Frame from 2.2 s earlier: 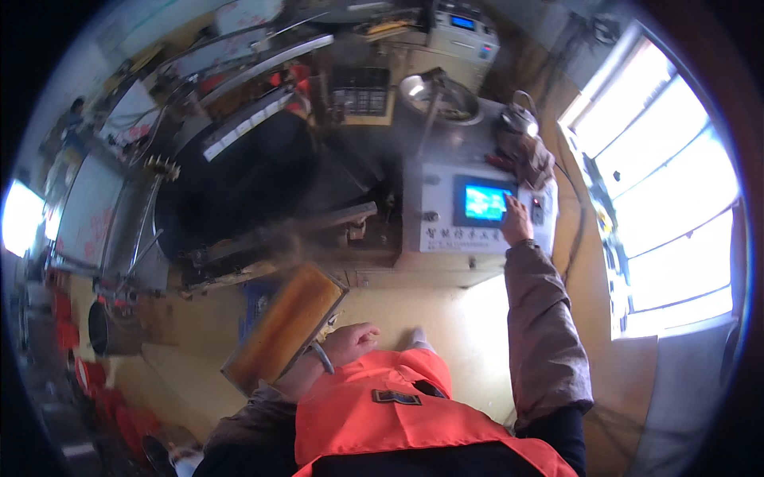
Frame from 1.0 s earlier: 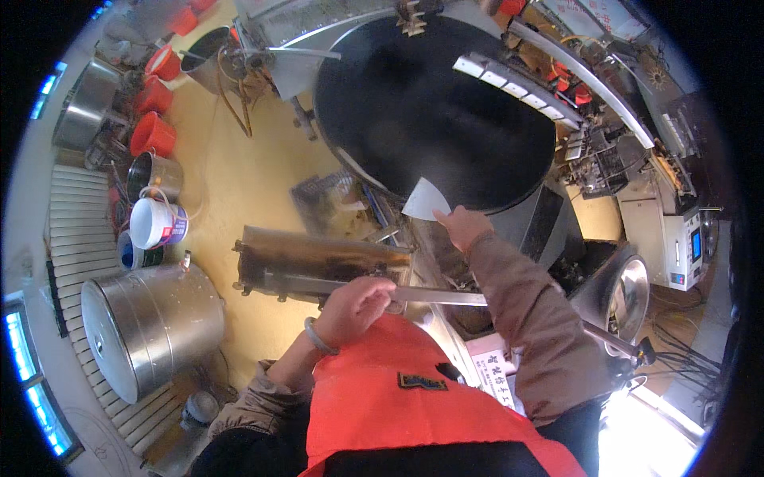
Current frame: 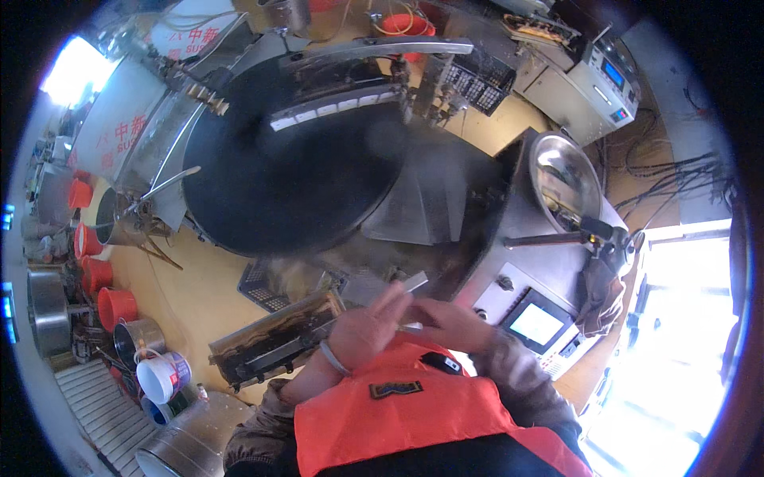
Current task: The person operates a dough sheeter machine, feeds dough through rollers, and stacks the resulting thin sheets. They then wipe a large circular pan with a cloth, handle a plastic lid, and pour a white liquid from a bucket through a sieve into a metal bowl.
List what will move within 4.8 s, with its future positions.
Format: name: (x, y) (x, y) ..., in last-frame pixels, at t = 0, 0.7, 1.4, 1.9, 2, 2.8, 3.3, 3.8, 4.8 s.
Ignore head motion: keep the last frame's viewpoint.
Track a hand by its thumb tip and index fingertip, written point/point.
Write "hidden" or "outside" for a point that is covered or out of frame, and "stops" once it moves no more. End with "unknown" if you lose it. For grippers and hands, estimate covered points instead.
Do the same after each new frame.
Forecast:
metal scraper with red handle: (443, 248) (556, 257) (563, 270) (567, 279) (567, 279) (567, 279) (567, 279) (567, 279) hidden
left hand: (396, 327)/(404, 301) (421, 361)/(420, 348) (371, 431)/(373, 431) (330, 418)/(326, 417) (327, 420)/(324, 421) (338, 387)/(333, 387) (346, 394)/(343, 394) (351, 416)/(348, 414) (304, 444)/(308, 444)
right hand: (413, 329)/(408, 306) (564, 286)/(571, 268) (526, 308)/(531, 304) (484, 371)/(488, 367) (482, 372)/(487, 369) (488, 352)/(494, 348) (487, 348)/(501, 339) (499, 328)/(504, 321) (272, 420)/(274, 414)

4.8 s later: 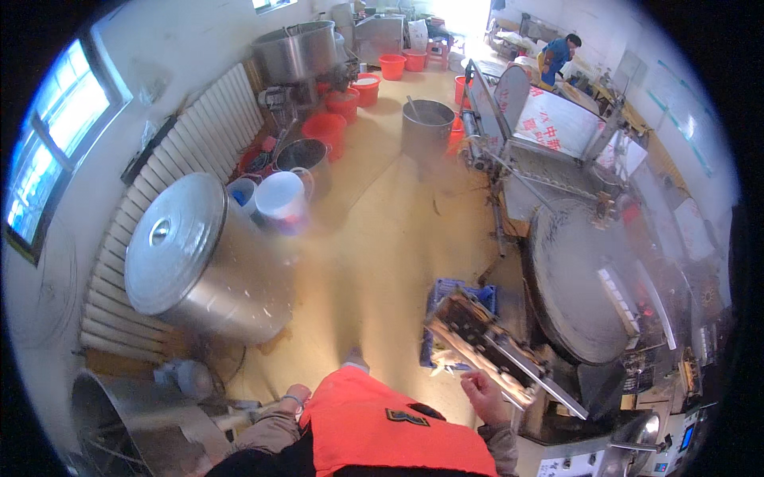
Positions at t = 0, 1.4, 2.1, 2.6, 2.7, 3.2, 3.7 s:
left hand: (308, 394)/(308, 399) (317, 163)/(315, 166) (327, 117)/(328, 118) (341, 89)/(341, 90) (343, 89)/(343, 90) (346, 88)/(345, 91) (351, 84)/(351, 87)
right hand: (463, 382)/(463, 380) (402, 120)/(402, 124) (407, 112)/(407, 120) (416, 123)/(416, 124) (406, 126)/(406, 127) (410, 129)/(409, 130) (417, 129)/(421, 132)

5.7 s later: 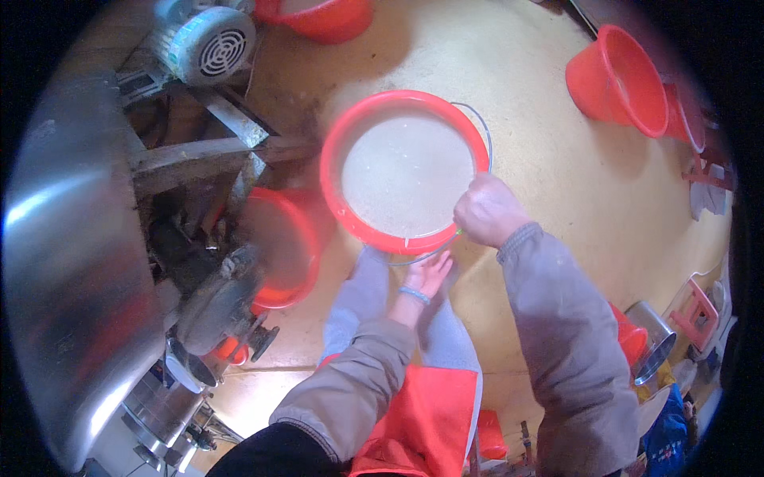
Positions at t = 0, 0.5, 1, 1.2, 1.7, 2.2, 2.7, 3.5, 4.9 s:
red plastic batter bucket with wire handle: (406, 172) (432, 213) (454, 314) (444, 329) (431, 312) (429, 370) (371, 475) outside outside
left hand: (429, 253)/(432, 251) (392, 273)/(391, 259) (405, 294)/(409, 282) (404, 304)/(412, 293) (394, 300)/(394, 296) (384, 353)/(389, 347) outside/(360, 476) outside outside
right hand: (470, 221)/(476, 217) (435, 304)/(445, 304) (440, 380)/(431, 388) (440, 395)/(427, 404) (449, 397)/(430, 396) (430, 466)/(411, 459) outside outside (309, 454)/(307, 451)

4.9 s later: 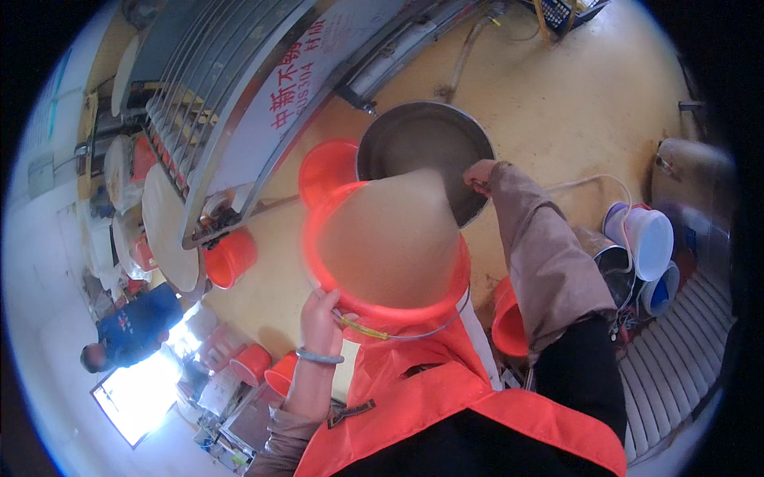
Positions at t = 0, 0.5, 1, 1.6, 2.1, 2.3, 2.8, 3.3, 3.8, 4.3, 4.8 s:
long-handled metal ladle: hidden (472, 154) (528, 209) (527, 212) (482, 198) (493, 201) (514, 129) (475, 150) (478, 128) (487, 142) (498, 102)
red plastic batter bucket with wire handle: (386, 256) (398, 250) (392, 254) (399, 250) (404, 246) (401, 244) (395, 216) (400, 203) (394, 197) (400, 223) (395, 223)
left hand: (333, 291)/(336, 286) (356, 251)/(355, 241) (393, 177)/(390, 175) (398, 167)/(392, 165) (398, 163)/(390, 164) (404, 159)/(395, 160) (404, 144)/(399, 151) (403, 148)/(398, 156) (413, 146)/(408, 157) (422, 135)/(417, 145) (417, 126)/(413, 134)
right hand: (471, 184)/(475, 188) (526, 185)/(522, 182) (595, 276)/(594, 252) (593, 222)/(575, 204) (502, 193)/(492, 185) (501, 210)/(500, 192) (561, 122)/(569, 115) (491, 151)/(493, 147) (519, 113)/(519, 110) (500, 139)/(501, 130) (531, 80)/(532, 69)

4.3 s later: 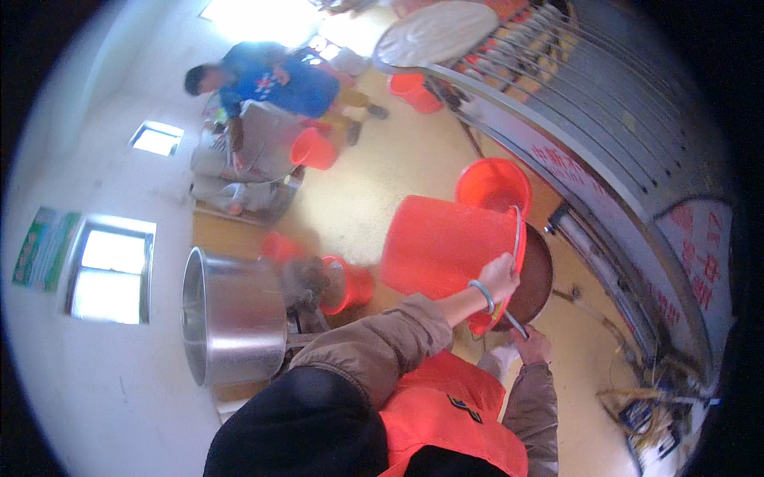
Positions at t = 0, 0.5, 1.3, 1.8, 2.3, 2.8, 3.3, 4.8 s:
long-handled metal ladle: (513, 322) (533, 334) (535, 328) (506, 325) (546, 317) (527, 307) (516, 310) (517, 278)
red plastic batter bucket with wire handle: (451, 256) (453, 251) (444, 253) (446, 259) (447, 264) (446, 260) (452, 261) (436, 250)
left hand: (514, 274)/(507, 270) (521, 270)/(516, 266) (508, 262)/(501, 259) (491, 261)/(486, 259) (487, 255)/(482, 251) (489, 260)/(482, 257) (485, 264)/(481, 258) (429, 279)/(425, 267)
right hand: (514, 332)/(524, 334) (561, 365)/(571, 368) (561, 359)/(568, 364) (512, 331)/(519, 332) (562, 357)/(570, 362) (543, 341)/(551, 346) (521, 333)/(529, 336) (467, 224)/(486, 210)

